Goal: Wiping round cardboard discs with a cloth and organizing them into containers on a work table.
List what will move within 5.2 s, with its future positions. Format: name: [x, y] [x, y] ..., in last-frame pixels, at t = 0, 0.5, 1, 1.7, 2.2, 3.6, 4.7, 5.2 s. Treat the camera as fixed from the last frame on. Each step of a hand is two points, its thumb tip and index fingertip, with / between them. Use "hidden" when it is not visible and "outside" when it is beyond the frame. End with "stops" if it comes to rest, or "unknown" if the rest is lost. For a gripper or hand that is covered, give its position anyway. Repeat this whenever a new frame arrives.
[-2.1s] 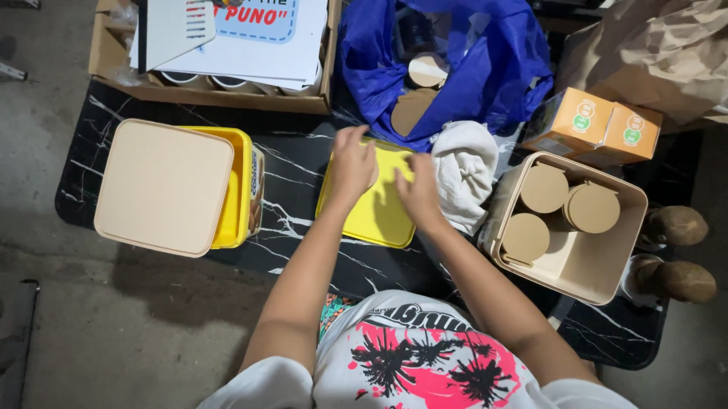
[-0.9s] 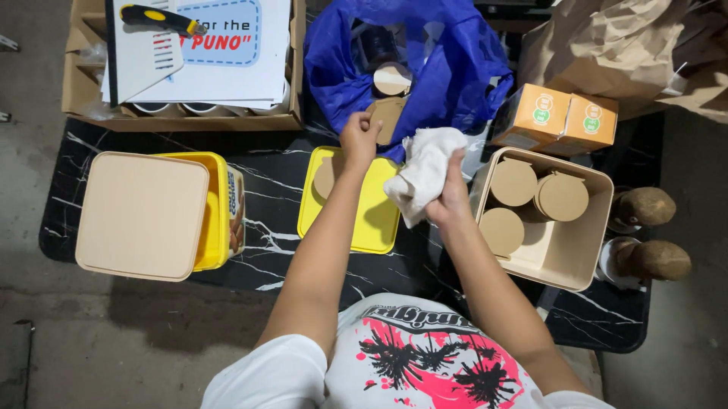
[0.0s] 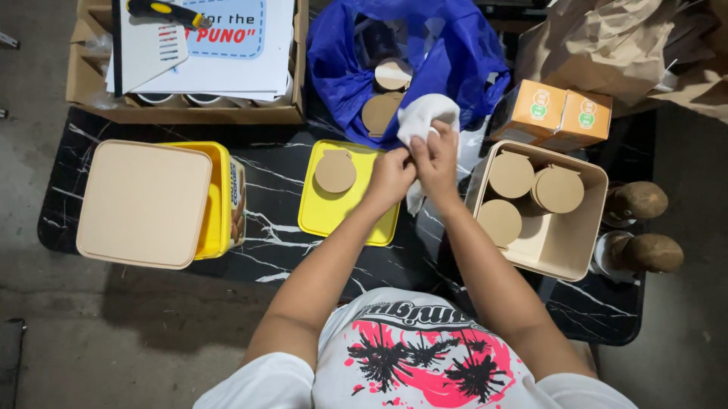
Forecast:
white cloth: [427, 123] [426, 127] [435, 153] [440, 170] [447, 132] [428, 149] [444, 186] [425, 190]
round cardboard disc: hidden hidden [419, 132] [433, 142] hidden hidden [438, 146] [424, 141]
left hand: [416, 159]/[415, 156] [416, 156]/[418, 147] [409, 140]/[404, 138] [424, 154]/[424, 155] [419, 136]/[421, 119] [436, 165]/[442, 148] [430, 134]/[421, 149] [420, 127]/[418, 134]
right hand: [419, 135]/[420, 133] [442, 119]/[434, 131] [452, 128]/[439, 129] [450, 133]/[448, 126] [432, 159]/[441, 136] [465, 131]/[446, 138] [452, 131]/[441, 133] [439, 140]/[431, 133]

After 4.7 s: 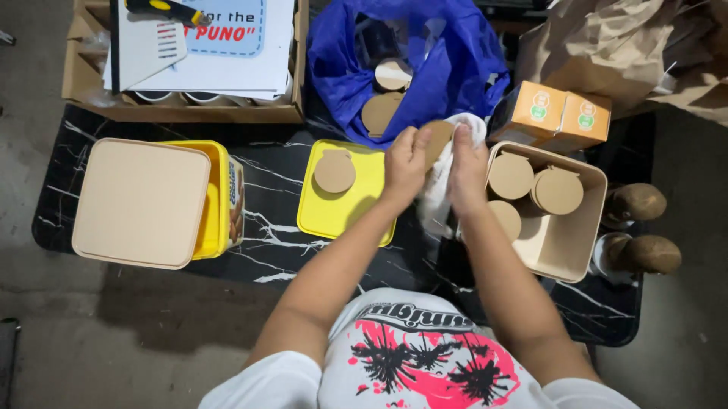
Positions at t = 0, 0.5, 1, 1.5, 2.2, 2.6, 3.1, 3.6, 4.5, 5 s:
white cloth: [441, 182] [423, 186] [424, 182] [439, 171] [432, 178] stops
stack of cardboard discs: [333, 173] [333, 173] [333, 173] [332, 173] [329, 175] [335, 177] [432, 180] [606, 223] [530, 241] [524, 239]
round cardboard disc: [436, 142] [422, 136] [368, 132] [335, 168] [330, 170] hidden hidden hidden hidden hidden
left hand: [427, 129]/[419, 145] [418, 122]/[415, 129] [351, 119]/[353, 117] [333, 196]/[340, 187] [324, 180]/[309, 159] [329, 194]/[313, 162] [416, 179]/[409, 151] [600, 222]/[609, 185] [532, 218]/[544, 201] [537, 220]/[549, 202]
right hand: [449, 127]/[439, 128] [437, 136]/[428, 129] [422, 156]/[431, 144] [383, 168]/[393, 154] [335, 179]/[341, 171] [350, 188]/[346, 160] [434, 198]/[438, 177] [598, 240]/[612, 209] [534, 240]/[529, 240] [531, 245]/[538, 247]

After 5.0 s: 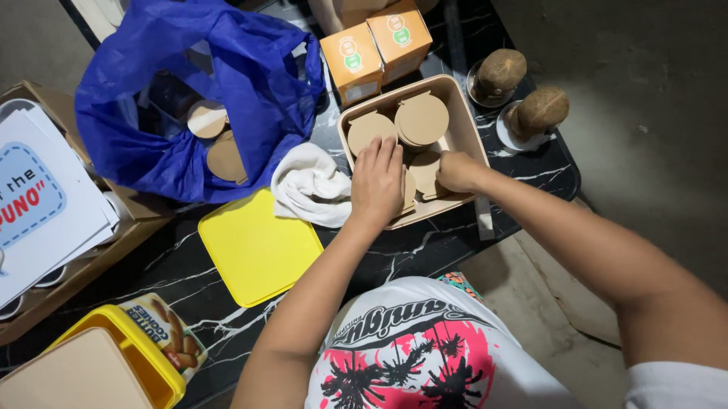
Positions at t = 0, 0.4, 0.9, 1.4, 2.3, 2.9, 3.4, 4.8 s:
white cloth: [311, 185] [311, 185] [311, 185] [300, 191] [257, 168] [303, 176] [305, 181] [296, 178]
round cardboard disc: [229, 157] [229, 157] [229, 157] [227, 169] [253, 180] [272, 189] [262, 175] [241, 195]
left hand: [402, 167]/[398, 146] [404, 170]/[401, 145] [396, 171]/[392, 143] [225, 183]/[212, 175] [267, 196]/[261, 187] [284, 197]/[276, 187] [268, 185]/[263, 170] [259, 190]/[266, 189]
right hand: [438, 172]/[448, 168] [446, 131]/[463, 106] [443, 128]/[448, 99] [288, 215]/[294, 194] [243, 181]/[244, 158] [262, 151]/[269, 146] [280, 126]/[270, 138] [269, 150]/[258, 155]

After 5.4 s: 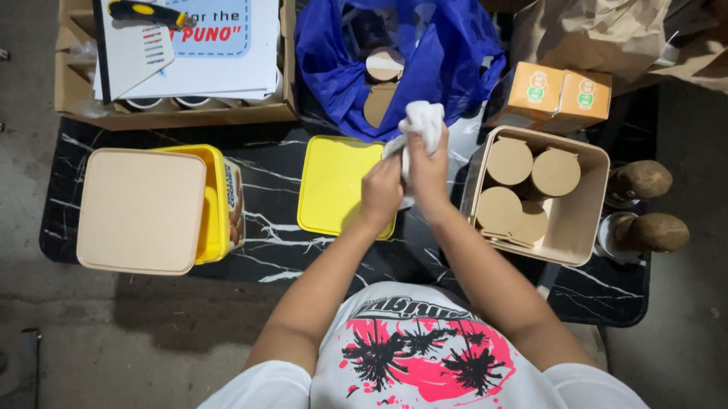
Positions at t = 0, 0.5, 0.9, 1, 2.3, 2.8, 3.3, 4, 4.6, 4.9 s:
white cloth: [419, 131] [426, 139] [448, 162] [445, 160] [448, 152] [445, 142] [438, 132] [440, 134] stops
round cardboard disc: [402, 140] [399, 140] [335, 152] [320, 158] stops
round cardboard disc: [381, 105] [381, 105] [381, 105] [381, 105] [372, 109] [429, 146] [430, 148] [432, 150] [428, 140] [418, 133]
left hand: [398, 168]/[403, 152] [390, 140]/[392, 133] [327, 153]/[321, 146] [313, 163]/[301, 155] [359, 111]/[356, 104] [425, 165]/[426, 149] [434, 164]/[426, 164] [432, 166]/[424, 166] [424, 156]/[417, 158] [419, 145]/[411, 152]
right hand: [432, 128]/[427, 118] [436, 131]/[423, 123] [446, 135]/[458, 116] [447, 134]/[460, 115] [458, 136]/[468, 119] [451, 118]/[441, 114] [438, 121]/[439, 115] [452, 104]/[437, 108] [452, 105]/[431, 120] [451, 107]/[440, 118]

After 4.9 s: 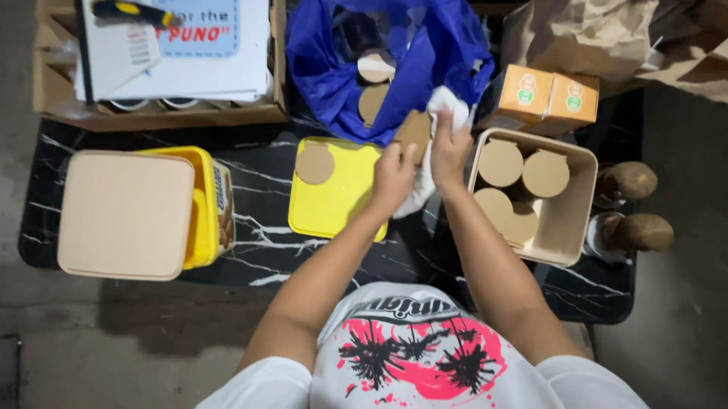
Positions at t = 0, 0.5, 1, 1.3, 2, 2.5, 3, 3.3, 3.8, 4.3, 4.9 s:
white cloth: [438, 136] [414, 138] [422, 146] [404, 174] [441, 165] [444, 163] [451, 160] [451, 159] [453, 156] [453, 158] [460, 160]
round cardboard disc: [412, 136] [410, 145] [408, 155] [379, 141] [321, 156] [324, 155] [317, 169] stops
beige square lid: [126, 215] [126, 215] [126, 215] [126, 215] [126, 215] [126, 215] [126, 215] [126, 215] [126, 215] [119, 230] [111, 219]
yellow plastic tub: [202, 207] [202, 207] [202, 207] [202, 207] [202, 207] [202, 207] [202, 207] [202, 207] [202, 207] [183, 183] [203, 213]
left hand: [413, 148]/[405, 154] [375, 138]/[399, 136] [411, 164]/[412, 169] [372, 139]/[379, 142] [339, 152]/[316, 133] [339, 155]/[314, 137] [376, 97]/[363, 87] [383, 117]/[369, 98] [234, 163]/[218, 155] [227, 210]/[211, 212] [146, 200]/[114, 188]
right hand: [444, 111]/[433, 121] [402, 152]/[408, 139] [420, 129]/[415, 135] [404, 151]/[395, 151] [462, 134]/[455, 133] [473, 134]/[460, 134] [492, 133]/[473, 131] [491, 134]/[472, 131] [493, 128]/[482, 122] [493, 129]/[483, 121] [499, 134]/[494, 122]

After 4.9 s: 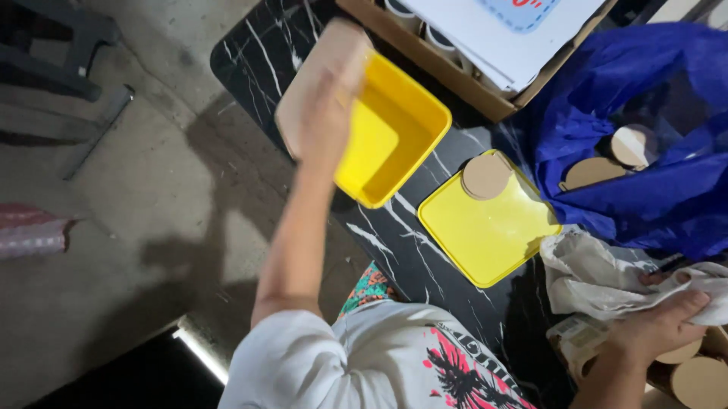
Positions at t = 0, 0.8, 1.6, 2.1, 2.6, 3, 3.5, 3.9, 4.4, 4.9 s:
white cloth: [620, 282] [611, 285] [610, 287] [607, 251] [631, 249] [634, 268] [574, 278] [616, 255] [624, 290] [617, 284]
round cardboard disc: [594, 174] [594, 174] [587, 182] [595, 207] [604, 235] [611, 261] [621, 252] [585, 239] [548, 226] hidden
beige square lid: [318, 89] [306, 72] [334, 88] stops
left hand: [351, 96]/[340, 65] [357, 85]/[349, 66] [580, 185]/[581, 169] [594, 249]/[605, 234] [567, 257]/[565, 253] [599, 270]/[595, 262] [608, 238]/[594, 238] [625, 253]/[620, 231] [565, 240]/[552, 229] [508, 194]/[497, 156]
right hand: [695, 298]/[693, 280] [685, 294]/[669, 279] [679, 297]/[657, 277] [589, 258]/[565, 250] [622, 259]/[650, 248] [663, 255]/[639, 252] [641, 264]/[622, 254] [614, 268]/[589, 243] [697, 282]/[669, 267] [676, 275]/[662, 262]

